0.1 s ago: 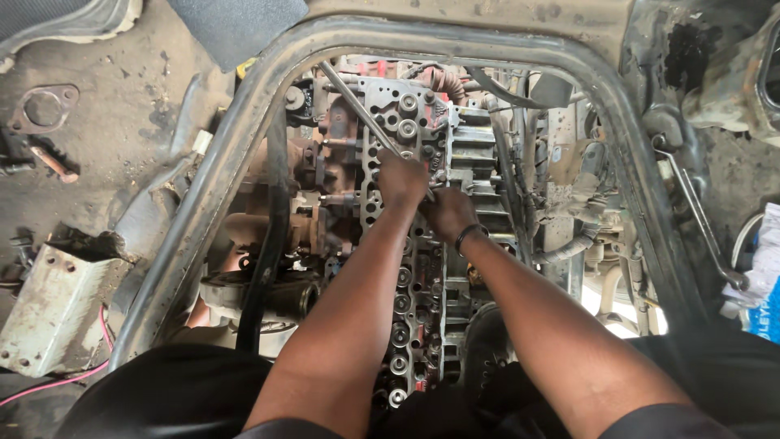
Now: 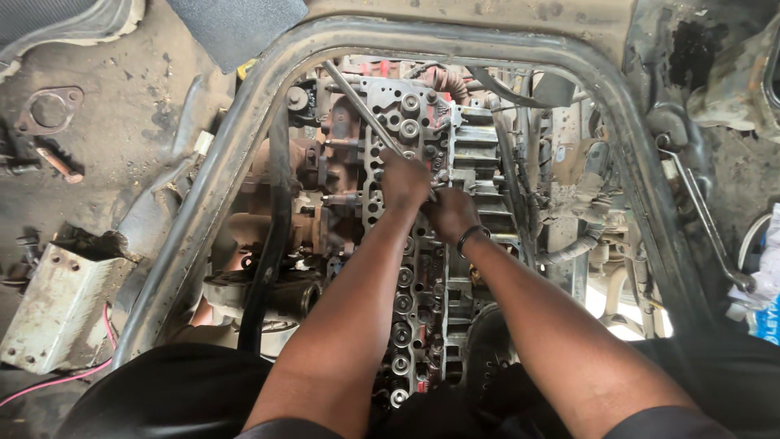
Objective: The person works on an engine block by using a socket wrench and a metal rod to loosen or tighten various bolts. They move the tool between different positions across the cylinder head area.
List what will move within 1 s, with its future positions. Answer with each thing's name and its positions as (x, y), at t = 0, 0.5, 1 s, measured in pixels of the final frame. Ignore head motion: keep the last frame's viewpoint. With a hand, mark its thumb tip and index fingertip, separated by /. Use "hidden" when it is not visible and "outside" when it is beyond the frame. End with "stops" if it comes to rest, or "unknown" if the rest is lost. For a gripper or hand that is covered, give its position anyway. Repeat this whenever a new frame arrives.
long metal socket wrench bar: (377, 127) (404, 124) (402, 122)
left hand: (418, 159)/(392, 159) (442, 166)/(414, 161) (438, 166)/(411, 161)

